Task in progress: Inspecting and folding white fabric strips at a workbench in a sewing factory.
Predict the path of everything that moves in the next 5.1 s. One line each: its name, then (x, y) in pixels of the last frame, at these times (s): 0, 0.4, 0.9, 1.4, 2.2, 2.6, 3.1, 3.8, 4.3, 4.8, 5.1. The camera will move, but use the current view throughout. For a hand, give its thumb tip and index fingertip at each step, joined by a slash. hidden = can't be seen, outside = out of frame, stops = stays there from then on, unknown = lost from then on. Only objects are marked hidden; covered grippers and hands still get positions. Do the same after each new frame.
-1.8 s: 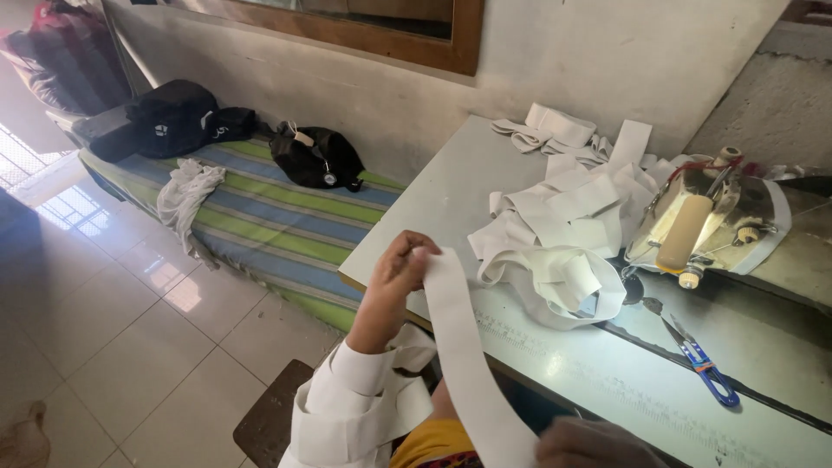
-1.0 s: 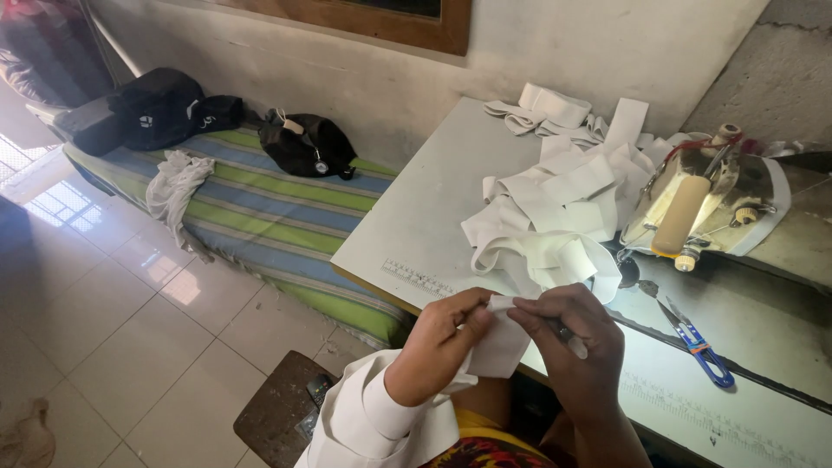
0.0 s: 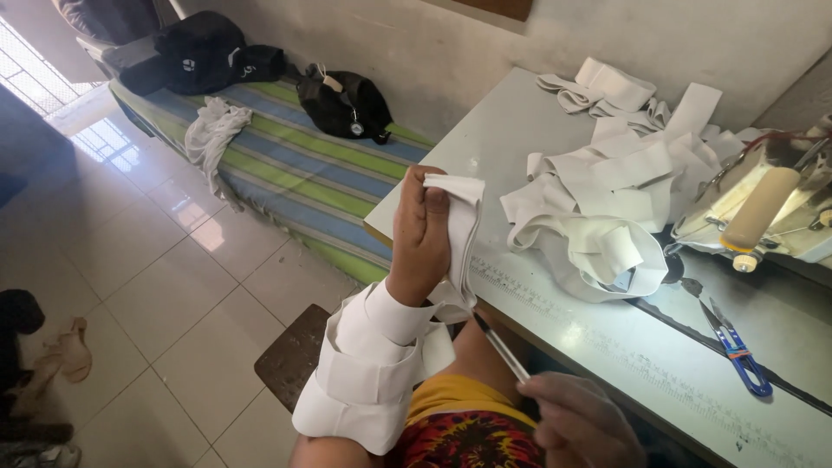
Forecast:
white fabric strip: (462, 241) (482, 247) (487, 269) (470, 261) (490, 273) (493, 269) (505, 288) (492, 284) (504, 298) (498, 307) (502, 283)
clear ballpoint pen: (508, 356) (501, 387) (537, 366) (570, 387) (547, 374) (539, 341) (555, 344) (589, 349) (548, 362) hidden hidden
left hand: (435, 186)/(447, 190) (472, 204)/(472, 203) (467, 229)/(480, 230) (448, 216)/(461, 222) (475, 229)/(490, 232) (474, 232)/(488, 233) (485, 246)/(499, 247) (491, 228)/(492, 221) (506, 244)/(501, 229) (507, 261)/(510, 255) (453, 235)/(457, 229)
right hand: (543, 424)/(542, 407) (488, 406)/(493, 384) (521, 357)/(522, 343) (575, 399)/(573, 387) (542, 377)/(544, 365) (528, 330)/(525, 325) (538, 332)/(536, 326) (579, 364)/(577, 346) (529, 347)/(529, 336) (555, 319)/(560, 287) (540, 281)/(537, 258)

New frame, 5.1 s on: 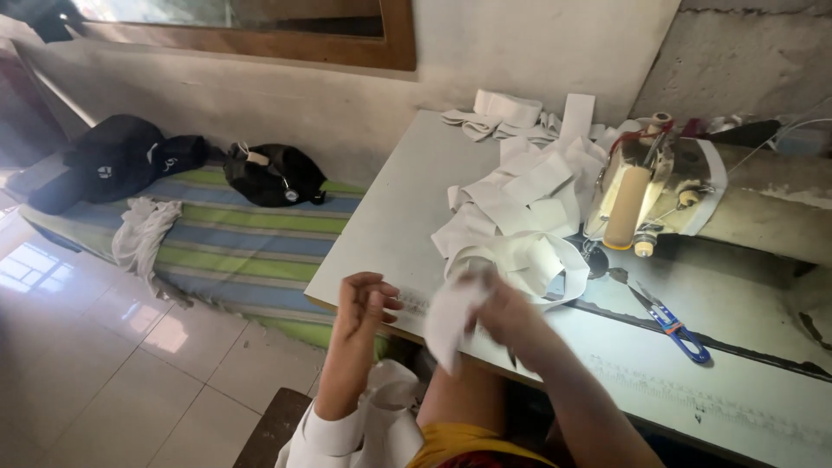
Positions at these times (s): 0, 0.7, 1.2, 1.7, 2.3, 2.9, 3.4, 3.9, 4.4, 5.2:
white fabric strip: (450, 319) (554, 122) stops
white fabric strip: hidden hidden (462, 344) (481, 375) (418, 293) (431, 297) (426, 326) (473, 346) (482, 347) (382, 293)
clear ballpoint pen: hidden hidden (528, 300) (517, 332) (566, 315) (583, 313) (567, 317) (549, 323) (555, 331) (494, 395)
left hand: (380, 292)/(386, 283) (380, 223)/(395, 211) (453, 313)/(451, 329) (462, 305)/(461, 318) (284, 272)/(295, 261) (295, 286)/(310, 278) (332, 252)/(336, 241) (454, 307)/(464, 299) (467, 317)/(470, 315) (344, 258)/(359, 256)
right hand: (477, 311)/(469, 289) (387, 375)/(406, 330) (487, 295)/(499, 317) (484, 329)/(482, 332) (525, 317)/(524, 311) (540, 312)/(559, 307) (530, 451)/(532, 398) (491, 320)/(498, 315) (494, 318)/(512, 305) (477, 391)/(463, 389)

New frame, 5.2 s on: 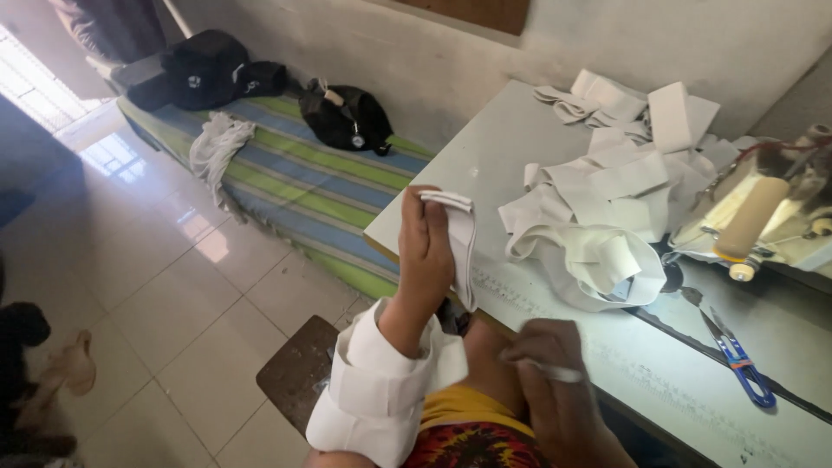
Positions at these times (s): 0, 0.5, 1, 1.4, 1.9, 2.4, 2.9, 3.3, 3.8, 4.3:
white fabric strip: (459, 244) (458, 243) (463, 249) (476, 268) (458, 252) (471, 258) (493, 276) (491, 282) (490, 271) (495, 294)
clear ballpoint pen: (546, 369) (528, 382) (517, 374) (536, 370) (556, 384) (548, 381) (544, 348) (554, 354) (595, 360) (571, 342)
left hand: (433, 200)/(444, 203) (432, 197)/(443, 202) (437, 206)/(447, 209) (453, 231)/(464, 233) (430, 210)/(446, 214) (444, 218)/(459, 220) (460, 242)/(471, 240) (467, 247)/(473, 250) (479, 223)/(480, 215) (497, 246)/(500, 235)
right hand: (530, 360)/(514, 356) (536, 404)/(533, 382) (525, 399)/(532, 388) (534, 371)/(532, 364) (570, 403)/(578, 400) (563, 405)/(571, 395) (530, 336)/(533, 332) (548, 347)/(554, 344) (601, 363)/(603, 366) (564, 351)/(561, 336)

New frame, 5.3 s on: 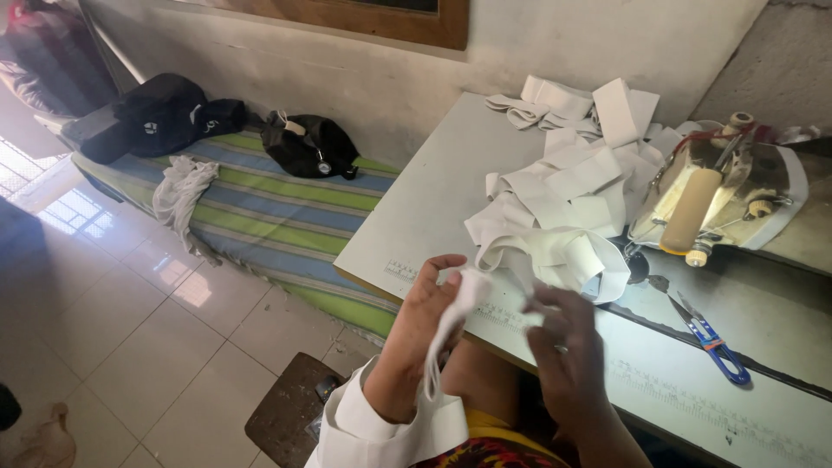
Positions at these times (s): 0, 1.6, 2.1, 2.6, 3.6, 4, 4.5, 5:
white fabric strip: (451, 322) (523, 133) stops
white fabric strip: hidden hidden (522, 329) (503, 357) (462, 278) (548, 323) (467, 308) (486, 331)
clear ballpoint pen: (551, 325) hidden (589, 297) (540, 337) (613, 308) (591, 333) (557, 373) (559, 329)
left hand: (460, 277)/(469, 269) (429, 198)/(441, 188) (498, 299)/(492, 273) (489, 297)/(493, 294) (334, 254)/(339, 248) (396, 281)/(405, 276) (463, 271)/(460, 262) (475, 295)/(495, 296)
right hand: (535, 328)/(533, 299) (391, 389)/(398, 346) (544, 286)/(550, 296) (516, 317)/(519, 329) (581, 298)/(592, 279) (716, 326)/(711, 364) (500, 352)/(498, 352) (504, 301)/(510, 294)

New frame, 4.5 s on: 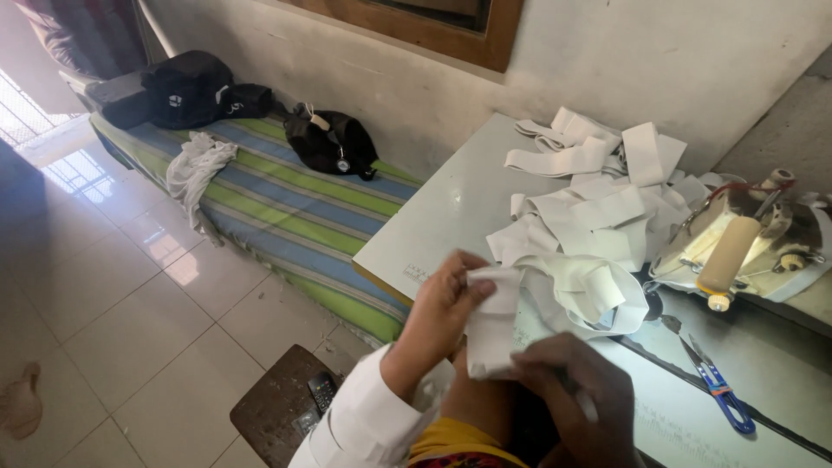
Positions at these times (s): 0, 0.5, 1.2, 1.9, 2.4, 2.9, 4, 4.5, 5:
white fabric strip: (493, 321) (510, 346) (465, 301) (439, 264) (439, 268) (468, 286) (468, 311) (445, 296) (456, 305)
clear ballpoint pen: (580, 396) (585, 354) (472, 372) (559, 452) (517, 408) (499, 406) (533, 396) (545, 418) (540, 419)
left hand: (492, 285)/(489, 275) (503, 309)/(522, 313) (438, 274)/(452, 286) (406, 211)/(420, 213) (408, 219)/(421, 220) (444, 246)/(449, 246) (438, 272)/(450, 273) (417, 254)/(431, 253) (426, 260)/(442, 261)
right hand: (522, 369)/(521, 369) (531, 320)/(539, 313) (472, 346)/(479, 343) (545, 445)/(524, 417) (517, 430)/(502, 399) (490, 414)/(484, 393) (531, 399)/(530, 389) (555, 448)/(565, 433) (553, 440)/(556, 429)

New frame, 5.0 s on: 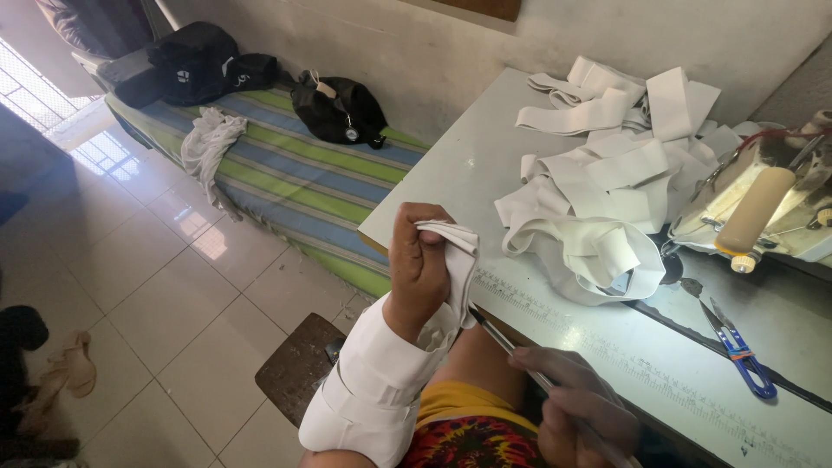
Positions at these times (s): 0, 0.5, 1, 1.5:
white fabric strip: (460, 269) (489, 286) (481, 283) (495, 302)
clear ballpoint pen: (546, 382) (546, 347) (584, 354) (540, 368)
left hand: (428, 223)/(446, 224) (459, 246)/(470, 251) (471, 227)/(474, 214) (491, 246)/(492, 228)
right hand: (558, 403)/(562, 392) (535, 338)/(536, 326) (586, 373)/(583, 356) (522, 353)/(525, 346)

